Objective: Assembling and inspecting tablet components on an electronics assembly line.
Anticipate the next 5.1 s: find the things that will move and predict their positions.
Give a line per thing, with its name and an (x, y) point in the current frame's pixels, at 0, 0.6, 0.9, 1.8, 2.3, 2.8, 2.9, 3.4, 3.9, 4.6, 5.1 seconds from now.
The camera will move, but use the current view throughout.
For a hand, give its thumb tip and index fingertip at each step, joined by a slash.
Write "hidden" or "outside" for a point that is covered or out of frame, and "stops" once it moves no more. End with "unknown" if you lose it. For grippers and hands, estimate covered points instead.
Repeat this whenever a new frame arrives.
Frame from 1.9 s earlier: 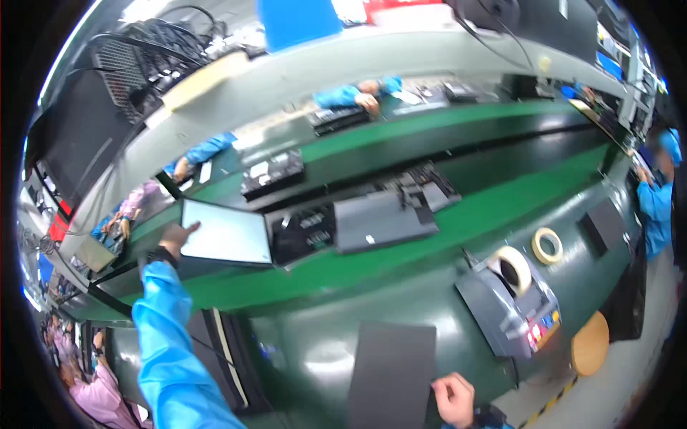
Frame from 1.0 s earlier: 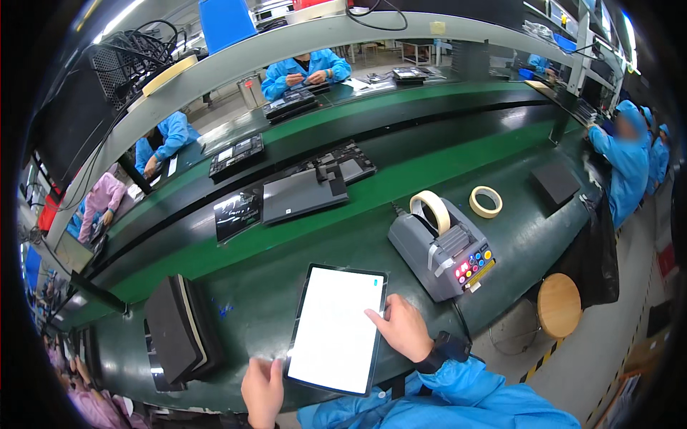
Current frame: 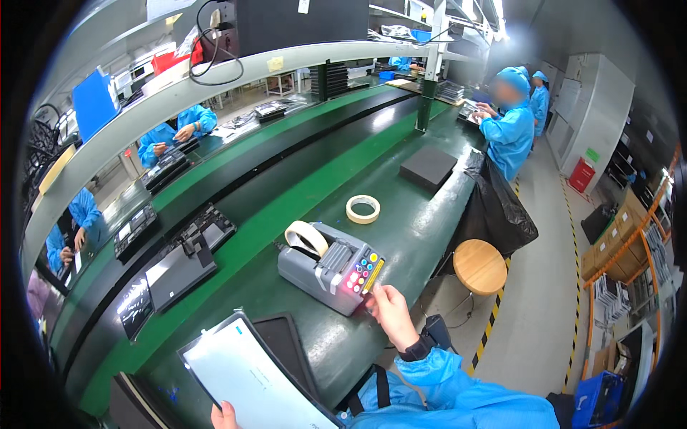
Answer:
light blue-backed tablet: (252, 381) (271, 387) (277, 383) (276, 373) (235, 384) (280, 378) (276, 384) (261, 408) (259, 414) (228, 233) (147, 298)
left hand: (227, 402)/(227, 390) (241, 402)/(244, 391) (250, 400)/(249, 386) (241, 425)/(242, 401) outside/(184, 428) (240, 412)/(212, 404) (239, 415)/(209, 406) (227, 414)/(200, 405) (220, 410)/(192, 393) (190, 239)/(191, 247) (93, 276)/(93, 278)
right hand: (375, 285)/(371, 294) (283, 328)/(293, 328) (285, 318)/(284, 318) (302, 306)/(288, 317) (390, 308)/(382, 314) (414, 264)/(410, 271) (324, 334)/(333, 331) (216, 393)/(203, 369) (224, 409)/(218, 400) (337, 354)/(338, 362) (169, 267)/(177, 268)

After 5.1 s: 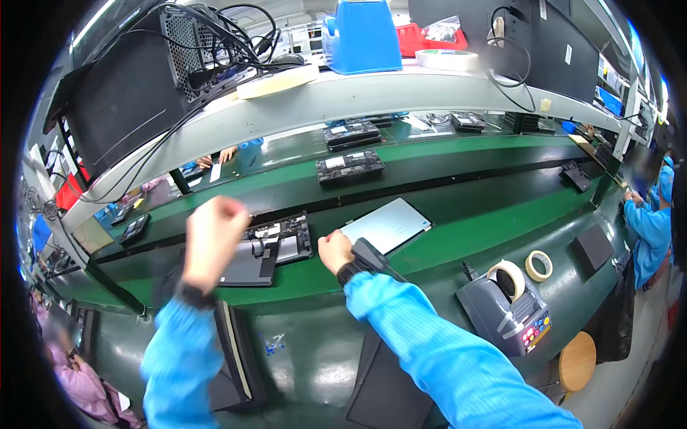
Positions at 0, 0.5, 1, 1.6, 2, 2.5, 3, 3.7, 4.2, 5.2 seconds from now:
tablet display panel with silver back: (247, 264) (214, 272) (199, 274) (186, 304) (340, 419) outside outside (365, 427) (365, 428) (335, 357)
open tablet chassis with circuitry: (281, 237) (252, 243) (248, 244) (292, 217) (382, 339) (377, 359) stops
left hand: (231, 220)/(228, 221) outside outside (211, 382)/(241, 363) (303, 415)/(301, 401) outside (305, 406)/(305, 398) (325, 398)/(318, 394) (324, 398)/(320, 399) (270, 394)/(289, 400)
right hand: (316, 239)/(322, 243) (258, 252)/(271, 250) (270, 249)/(269, 248) (326, 225)/(318, 226) (434, 357)/(424, 351) (427, 409)/(426, 405) (421, 405)/(414, 403) (421, 405)/(415, 402) (418, 406)/(413, 403) (347, 418)/outside

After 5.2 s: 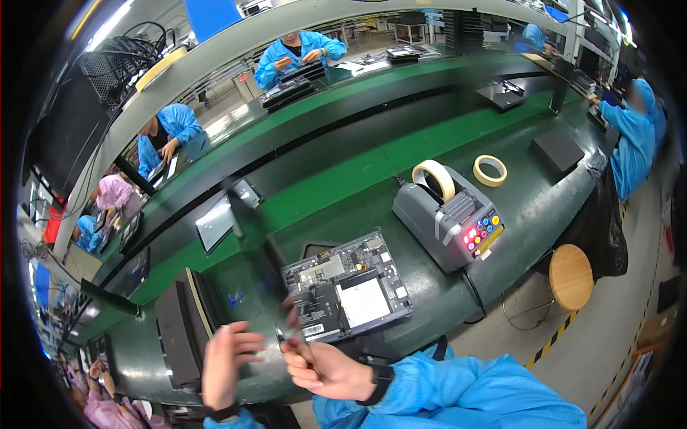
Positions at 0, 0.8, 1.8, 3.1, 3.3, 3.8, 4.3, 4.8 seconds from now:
tablet display panel with silver back: (268, 273) (335, 294) (333, 281) (326, 318) (325, 324) (339, 327) (340, 325) (336, 290)
left hand: (222, 320)/(247, 329) (278, 287)/(269, 306) (250, 292)/(246, 300) unknown
right hand: (295, 342)/(291, 354) (397, 285)/(410, 276) (368, 276)/(392, 278) (509, 260)/(496, 267) (490, 251)/(480, 260) (393, 281)/(402, 285) (396, 269)/(387, 277) (383, 286)/(387, 281)

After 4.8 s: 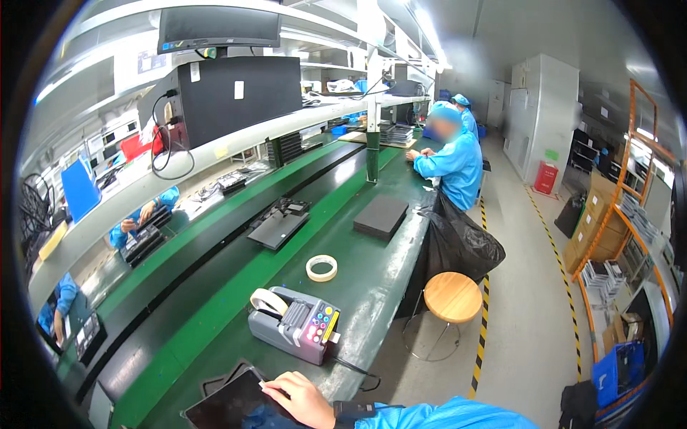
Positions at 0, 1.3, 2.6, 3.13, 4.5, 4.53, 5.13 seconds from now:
tablet display panel with silver back: (238, 408) (257, 428) outside outside (166, 366) (168, 367) (159, 362)
left hand: outside outside outside outside (125, 352)/(127, 350) (127, 353)/(129, 352) (162, 350)/(164, 356)
right hand: (269, 392)/(270, 387) (344, 332)/(341, 339) outside outside/(227, 426) (328, 393)/(327, 392) stops

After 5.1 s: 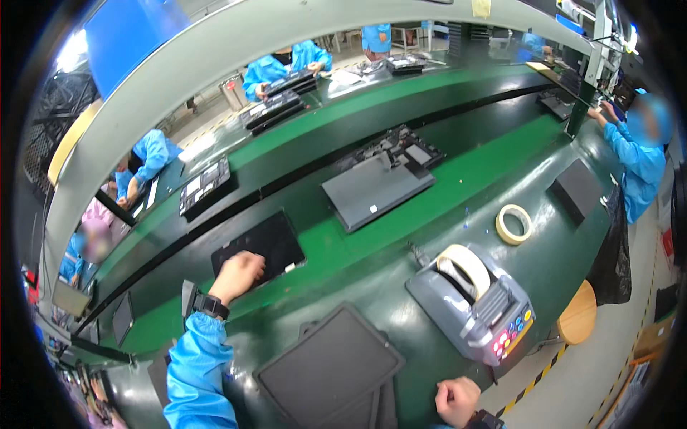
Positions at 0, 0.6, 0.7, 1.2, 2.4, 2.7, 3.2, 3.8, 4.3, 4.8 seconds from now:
tablet display panel with silver back: (376, 190) (376, 190) (376, 190) (376, 190) (376, 190) (376, 190) (376, 190) (295, 227) (304, 226) (293, 239)
open tablet chassis with circuitry: (406, 149) (406, 149) (406, 149) (406, 149) (406, 149) (406, 149) (406, 149) (327, 183) (332, 181) (319, 194)
flat black foam pad: (384, 408) (384, 408) (384, 408) outside hidden hidden hidden hidden hidden hidden
black foam tray: (349, 413) (349, 413) (349, 413) outside hidden hidden hidden hidden hidden hidden
black foam tray: (328, 367) (339, 386) (336, 385) outside (120, 317) (117, 296) (106, 304) stops
stack of black foam trays: (163, 375) (163, 375) (163, 375) hidden (137, 326) (131, 303) (120, 310) stops
left hand: (261, 260)/(261, 265) (309, 389)/(286, 384) (309, 392)/(285, 379) outside/(170, 422) (131, 315)/(153, 315) (127, 294)/(150, 306) (205, 272)/(206, 267) (258, 234)/(258, 232) (263, 226)/(265, 226) (263, 241)/(263, 240)
right hand: (445, 387)/(446, 387) (396, 377)/(410, 356) (390, 382)/(405, 359) outside/(225, 406) (192, 305)/(198, 291) (217, 315)/(216, 299) (360, 304)/(353, 299) (331, 319)/(327, 317) (332, 317)/(328, 315) (337, 312)/(333, 311)

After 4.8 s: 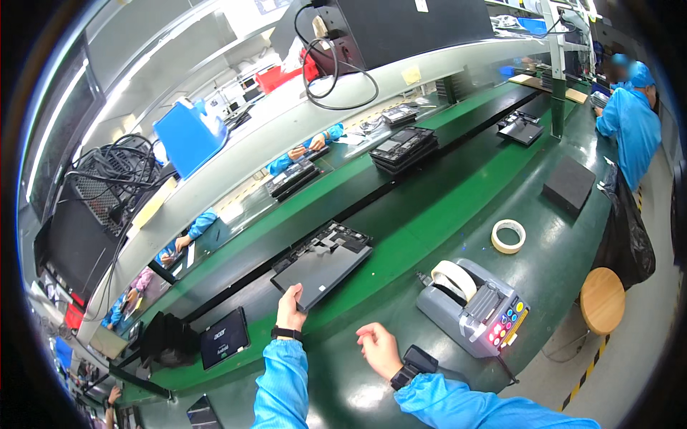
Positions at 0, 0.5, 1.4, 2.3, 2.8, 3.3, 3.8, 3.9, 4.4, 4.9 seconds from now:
tablet display panel with silver back: (320, 273) (344, 403) outside outside outside (386, 427) outside outside outside (364, 397)
open tablet chassis with circuitry: (339, 240) (351, 349) (359, 379) (359, 379) (359, 379) (359, 379) (359, 379) (359, 379) (359, 379) hidden
left hand: (298, 285)/(298, 284) (340, 420)/(340, 409) outside/(317, 427) (338, 428)/outside (340, 427)/(338, 420) (270, 400)/(268, 397) (285, 414)/(271, 402) (281, 413)/(273, 405) (284, 424)/(283, 409) (345, 365)/(347, 369)
right hand: (364, 335)/(360, 335) (400, 417)/(375, 408) (416, 409)/(410, 401) (419, 406)/(412, 400) (418, 406)/(411, 400) (421, 406)/(415, 397) (421, 411)/(416, 401) (421, 413)/(418, 402) outside (405, 394)/(401, 390)

